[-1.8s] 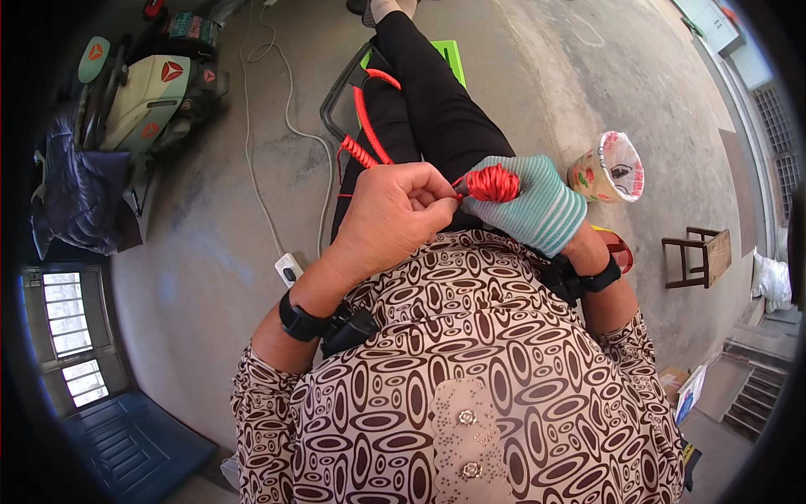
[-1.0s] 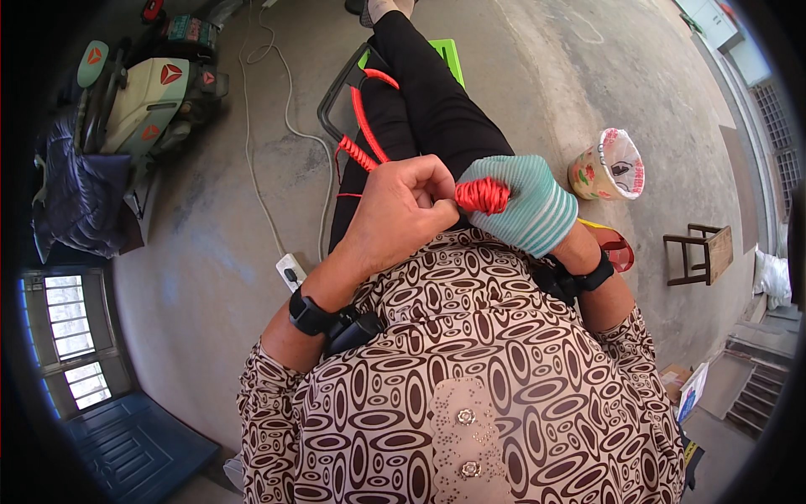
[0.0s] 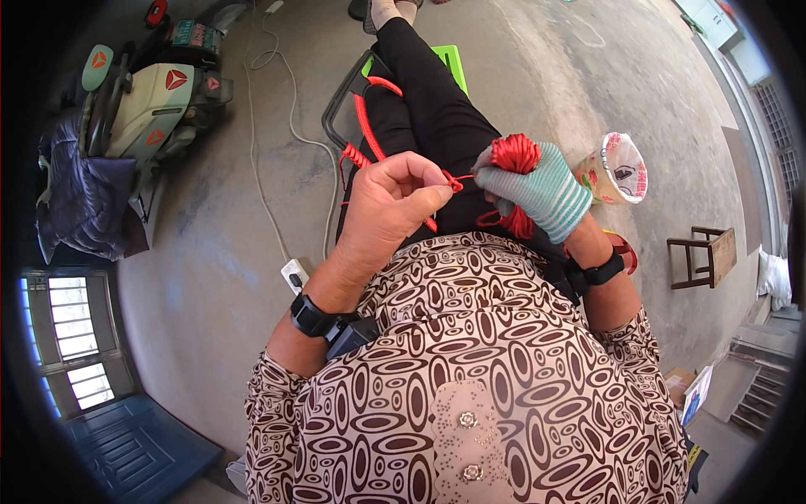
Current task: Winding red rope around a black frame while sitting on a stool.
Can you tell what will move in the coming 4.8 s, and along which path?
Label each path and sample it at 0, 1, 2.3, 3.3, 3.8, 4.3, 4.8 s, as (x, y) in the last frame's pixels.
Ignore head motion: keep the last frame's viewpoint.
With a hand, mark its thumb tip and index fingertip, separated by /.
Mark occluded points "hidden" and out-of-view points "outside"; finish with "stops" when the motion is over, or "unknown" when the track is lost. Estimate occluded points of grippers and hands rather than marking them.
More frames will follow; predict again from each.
red rope bundle: (515, 159) (501, 137) (477, 134) (550, 117) (403, 155) (400, 141) (404, 139)
left hand: (442, 190)/(441, 184) (401, 182)/(399, 177) (354, 176)/(367, 188) (367, 182)/(372, 189) (363, 210)/(357, 197) (330, 192)/(328, 164) (291, 186)/(301, 213)
right hand: (477, 177)/(478, 175) (471, 153)/(475, 150) (462, 156)/(458, 133) (537, 128)/(533, 126) (377, 190)/(363, 176) (362, 176)/(367, 169) (368, 171)/(379, 166)

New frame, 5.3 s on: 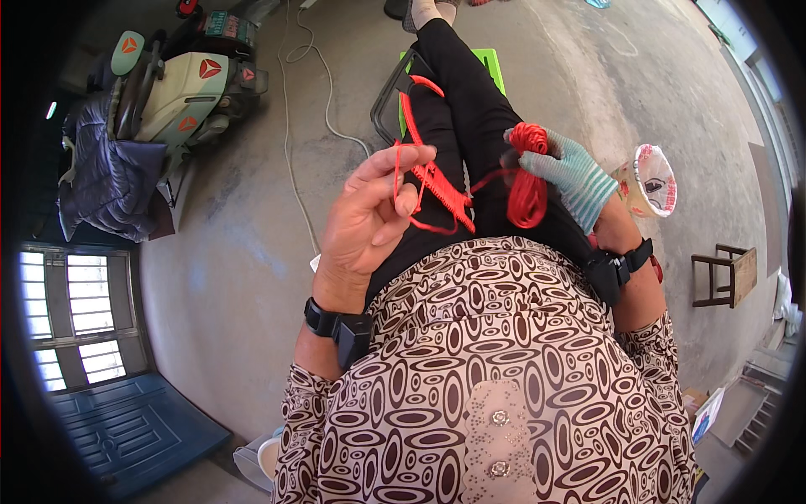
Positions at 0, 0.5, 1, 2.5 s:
red rope bundle: (528, 176) (536, 178) (458, 190) (633, 140)
left hand: (385, 173)/(408, 153) (377, 153)/(423, 143) (475, 212)/(468, 171) (356, 191)/(364, 187)
right hand: (523, 162)/(510, 141) (522, 167)/(518, 143) (482, 204)/(462, 152) (656, 105)/(633, 92)

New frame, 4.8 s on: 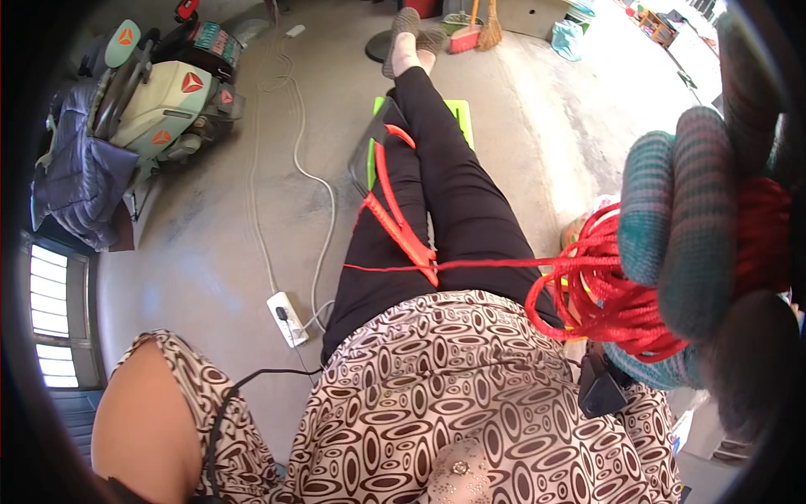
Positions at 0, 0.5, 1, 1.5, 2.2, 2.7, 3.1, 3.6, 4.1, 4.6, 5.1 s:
red rope bundle: (617, 277) hidden (528, 145) (559, 130) (452, 285) (424, 302) (405, 304) (411, 242) (430, 281) (423, 323) (427, 326)

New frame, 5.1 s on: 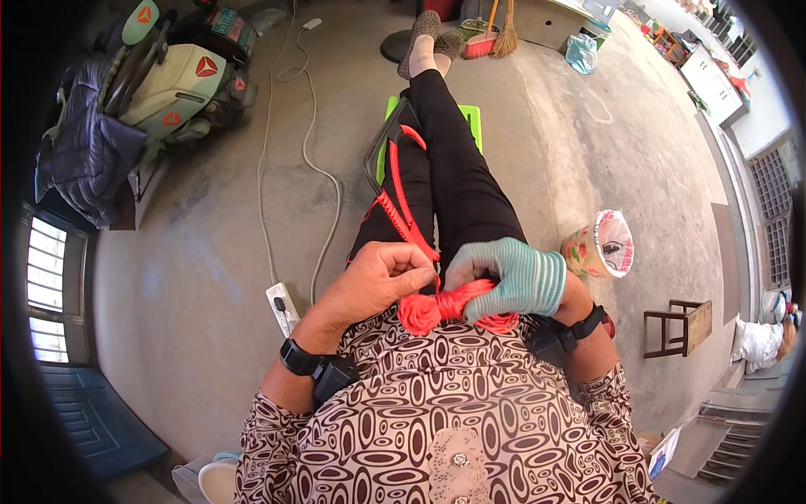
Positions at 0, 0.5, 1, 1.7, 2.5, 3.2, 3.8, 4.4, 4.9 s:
red rope bundle: (448, 305) (445, 311) (452, 285) (453, 242) (446, 306) (449, 250) (444, 302) (440, 256) (437, 265)
left hand: (432, 270)/(432, 279) (433, 275)/(431, 285) (431, 268)/(429, 281) (431, 271)/(433, 276) (428, 277)/(423, 281) (423, 262)/(425, 271) (428, 275)/(420, 279) (415, 250)/(418, 260) (411, 264)/(417, 268)
right hand: (463, 315)/(452, 287) (464, 321)/(456, 294) (461, 293)/(459, 269) (463, 258)/(461, 237) (464, 314)/(453, 290) (460, 263)/(463, 245) (463, 312)/(450, 287) (458, 269)/(449, 246) (454, 276)/(447, 256)

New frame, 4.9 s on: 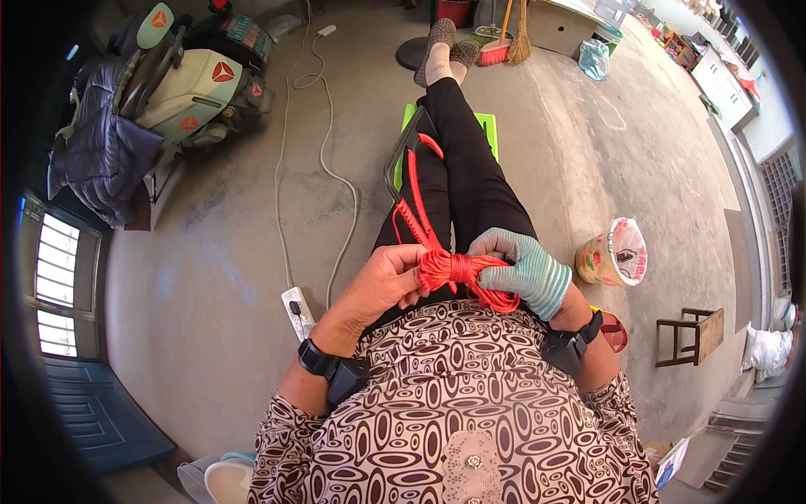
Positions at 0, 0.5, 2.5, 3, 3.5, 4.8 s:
red rope bundle: (462, 268) (460, 267) (464, 266) (465, 268) (465, 270) (475, 252)
left hand: (438, 267)/(442, 271) (436, 270)/(442, 270) (414, 262)/(416, 269) (416, 264)/(417, 271) unknown
right hand: (478, 279)/(471, 260) (477, 279)/(472, 258) (479, 274)/(474, 258) (478, 276)/(474, 260) (478, 277)/(475, 262) (485, 257)/(482, 246)

